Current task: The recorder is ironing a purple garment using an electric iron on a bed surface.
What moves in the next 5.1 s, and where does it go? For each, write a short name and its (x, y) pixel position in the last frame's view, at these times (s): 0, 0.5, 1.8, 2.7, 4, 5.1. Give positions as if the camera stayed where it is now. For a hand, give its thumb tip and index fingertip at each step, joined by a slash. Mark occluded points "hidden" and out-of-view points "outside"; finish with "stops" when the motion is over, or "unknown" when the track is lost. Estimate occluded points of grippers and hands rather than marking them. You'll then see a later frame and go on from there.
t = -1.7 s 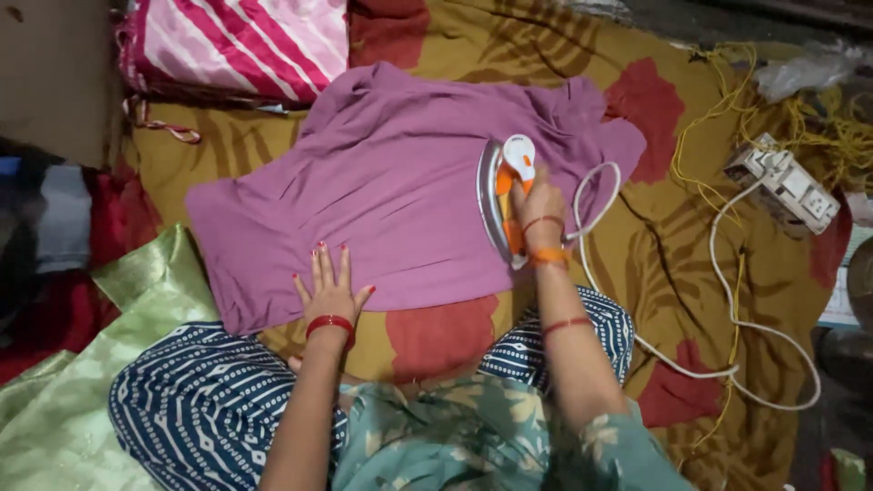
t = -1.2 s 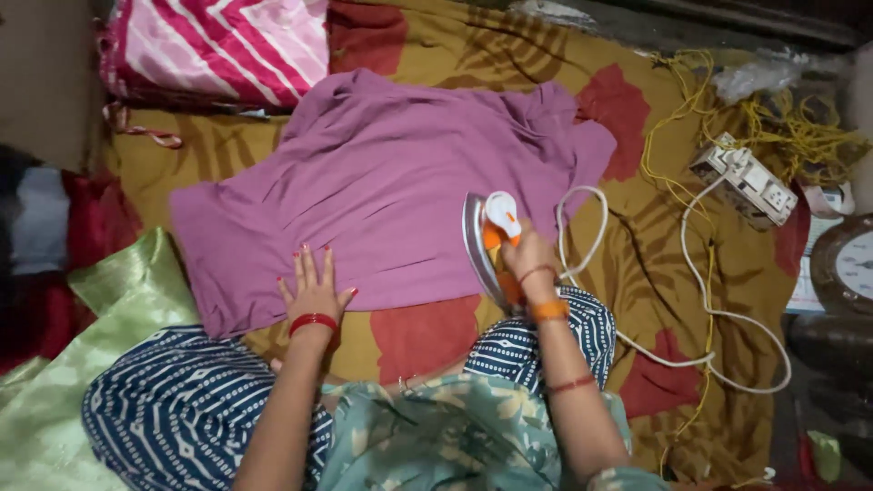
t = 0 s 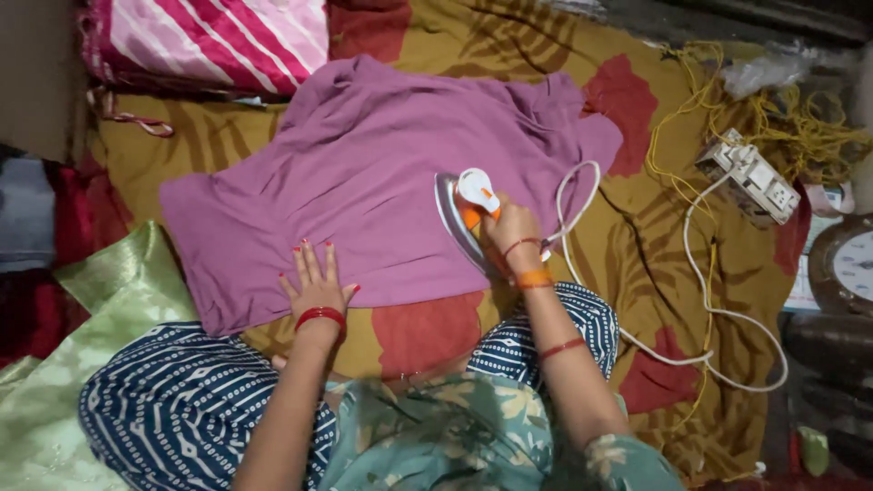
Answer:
orange and white electric iron: (475, 224) (462, 235) (457, 217) (456, 217) (458, 226) (418, 252)
left hand: (358, 287)/(328, 242) (354, 287)/(325, 243) (336, 293)/(299, 251) (337, 291)/(315, 249) (314, 267)/(279, 240) (312, 275)/(259, 244)
right hand: (488, 211)/(493, 202) (473, 226)/(476, 208) (466, 198)/(472, 187) (460, 196)/(467, 183) (466, 214)/(466, 193) (410, 243)/(429, 229)

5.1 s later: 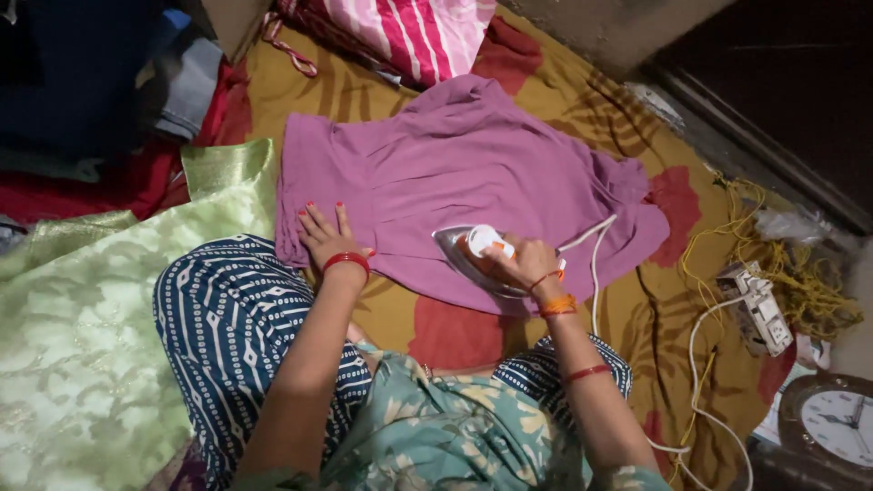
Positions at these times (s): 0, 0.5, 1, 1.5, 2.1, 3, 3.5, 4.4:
orange and white electric iron: (488, 261) (483, 237) (469, 249) (454, 261) (447, 250) (521, 299) (473, 299) (483, 291)
left hand: (370, 247)/(337, 201) (375, 247)/(339, 203) (375, 249)/(342, 204) (374, 248)/(342, 203) (387, 258)/(342, 202) stops
right hand: (487, 250)/(502, 245) (480, 219)/(498, 223) (463, 237)/(479, 232) (445, 249)/(460, 240) (436, 233)/(453, 229) (509, 304)/(524, 293) (453, 300)/(468, 288) (460, 296)/(476, 282)

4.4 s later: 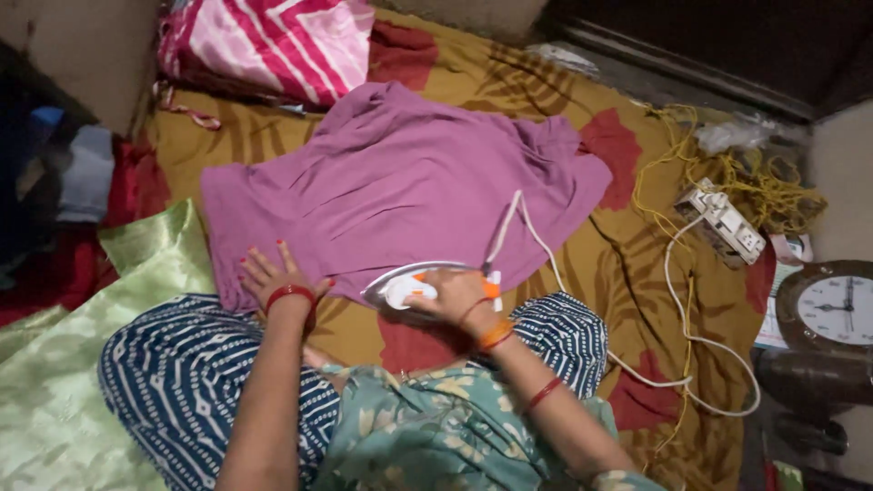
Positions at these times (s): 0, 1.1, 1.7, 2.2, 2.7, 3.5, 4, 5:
orange and white electric iron: (430, 291) (498, 272) (494, 258) (490, 228) (476, 251) (471, 249) (462, 255) (442, 260)
left hand: (333, 281)/(277, 239) (333, 286)/(280, 244) (334, 285)/(283, 242) (335, 284)/(292, 240) (360, 288)/(341, 243) (359, 294)/(338, 245) (360, 295)/(329, 247) (351, 287)/(326, 246)
right hand: (407, 302)/(422, 284) (486, 268)/(502, 247) (495, 250)/(504, 236) (493, 204)/(511, 204) (479, 233)/(496, 231) (470, 235)/(493, 230) (465, 246)/(480, 234) (437, 258)/(450, 236)

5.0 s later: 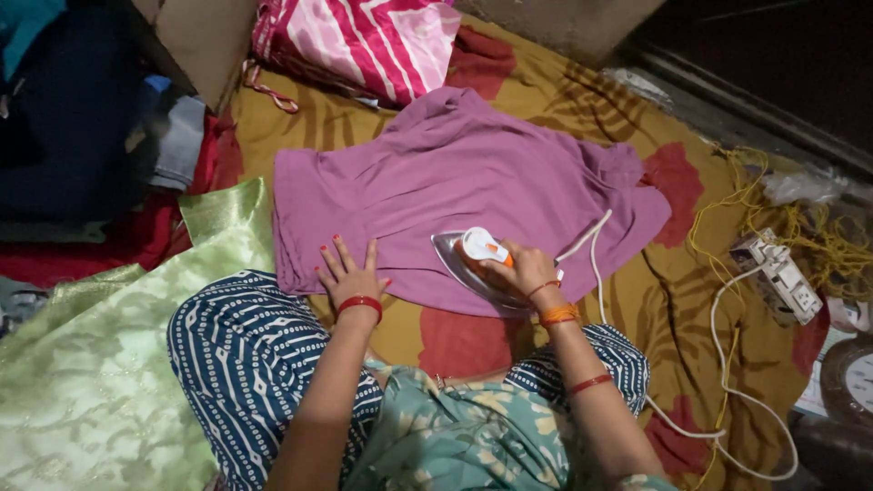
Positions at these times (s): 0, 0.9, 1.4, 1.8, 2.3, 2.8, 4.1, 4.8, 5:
orange and white electric iron: (486, 267) (455, 251) (448, 270) (440, 255) (436, 265) (454, 269) (528, 249) (567, 237) (568, 251)
left hand: (390, 280)/(372, 237) (390, 278)/(376, 238) (377, 271)/(358, 245) (382, 270)/(358, 242) (384, 273)/(366, 236) (382, 277)/(381, 241) (367, 279)/(390, 251) (513, 323)/(516, 299) (537, 317)/(536, 295)
right hand: (481, 265)/(496, 244) (449, 247)/(463, 230) (440, 271)/(454, 249) (431, 247)/(448, 226) (426, 263)/(444, 243) (445, 265)/(466, 249) (529, 230)/(552, 235) (567, 223)/(589, 227) (570, 235)/(591, 240)

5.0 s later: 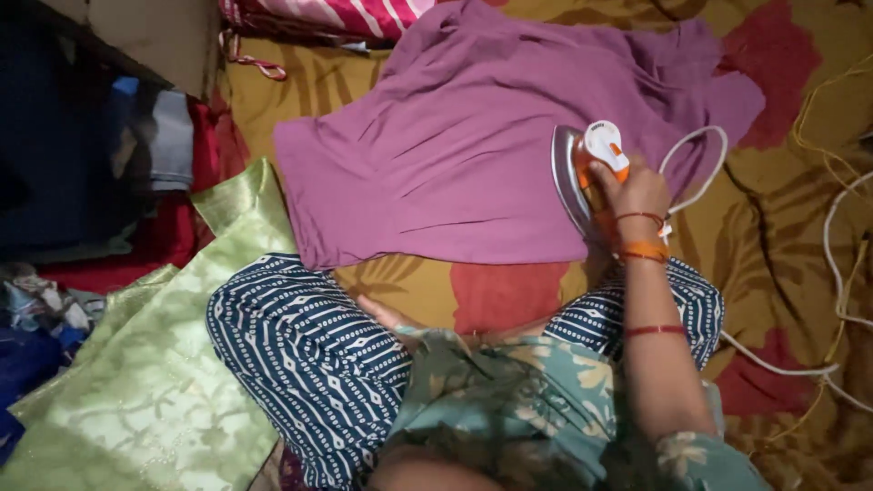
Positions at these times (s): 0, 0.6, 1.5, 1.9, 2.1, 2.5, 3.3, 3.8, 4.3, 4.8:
orange and white electric iron: (592, 184) (588, 164) (575, 153) (578, 216) (572, 225) (628, 208) (576, 232) (604, 220) (549, 230) (613, 207)
left hand: (516, 289)/(515, 263) (566, 245)/(562, 224) (504, 222)/(495, 168) (475, 225)/(468, 188) (471, 227)/(463, 189) (466, 225)/(461, 189) (456, 235)/(449, 198) (456, 239)/(449, 202) (454, 243)/(441, 201) (459, 249)/(446, 201)
right hand: (590, 165)/(621, 165) (586, 142)/(618, 142) (572, 139)/(602, 138) (565, 228)/(574, 198) (567, 240)/(578, 219) (629, 222)/(629, 204) (574, 241)/(566, 232) (611, 224)/(605, 207) (548, 231)/(539, 228) (618, 217)/(618, 195)

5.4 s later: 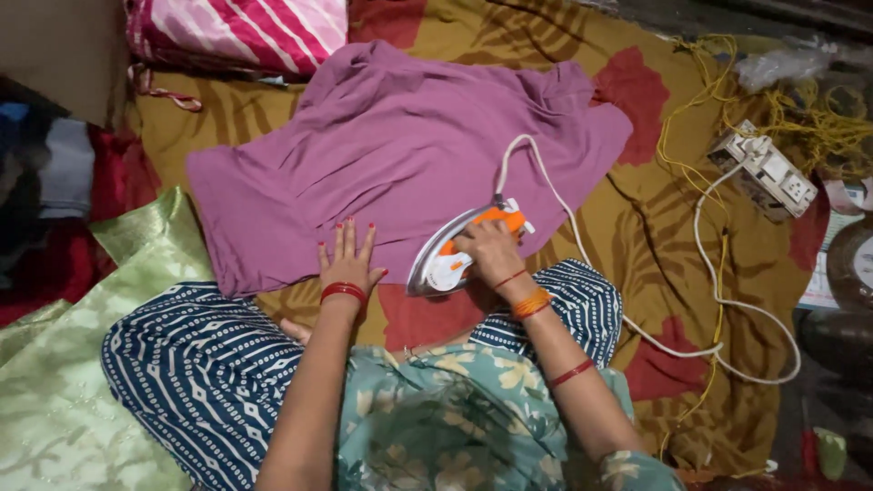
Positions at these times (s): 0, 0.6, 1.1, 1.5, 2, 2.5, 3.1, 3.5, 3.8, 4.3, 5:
orange and white electric iron: (464, 251) (506, 223) (342, 199) (331, 212) (344, 211) (366, 200) (381, 184) (393, 194) (398, 179) (412, 176) (431, 183)
left hand: (385, 271)/(371, 226) (315, 216)/(292, 185) (290, 218)/(265, 189) (293, 221)/(265, 195) (296, 222)/(265, 196) (332, 214)/(308, 181) (335, 214)/(313, 183) (350, 215)/(330, 181) (357, 220)/(341, 185) stops
right hand: (464, 260)/(456, 250) (523, 210)/(527, 204) (343, 183)/(355, 182) (324, 194)/(346, 190) (337, 190)/(362, 192) (361, 176)/(388, 180) (376, 151)/(398, 157) (389, 164)/(411, 165) (395, 148)/(420, 152) (409, 146)/(432, 146) (430, 155)/(454, 158)

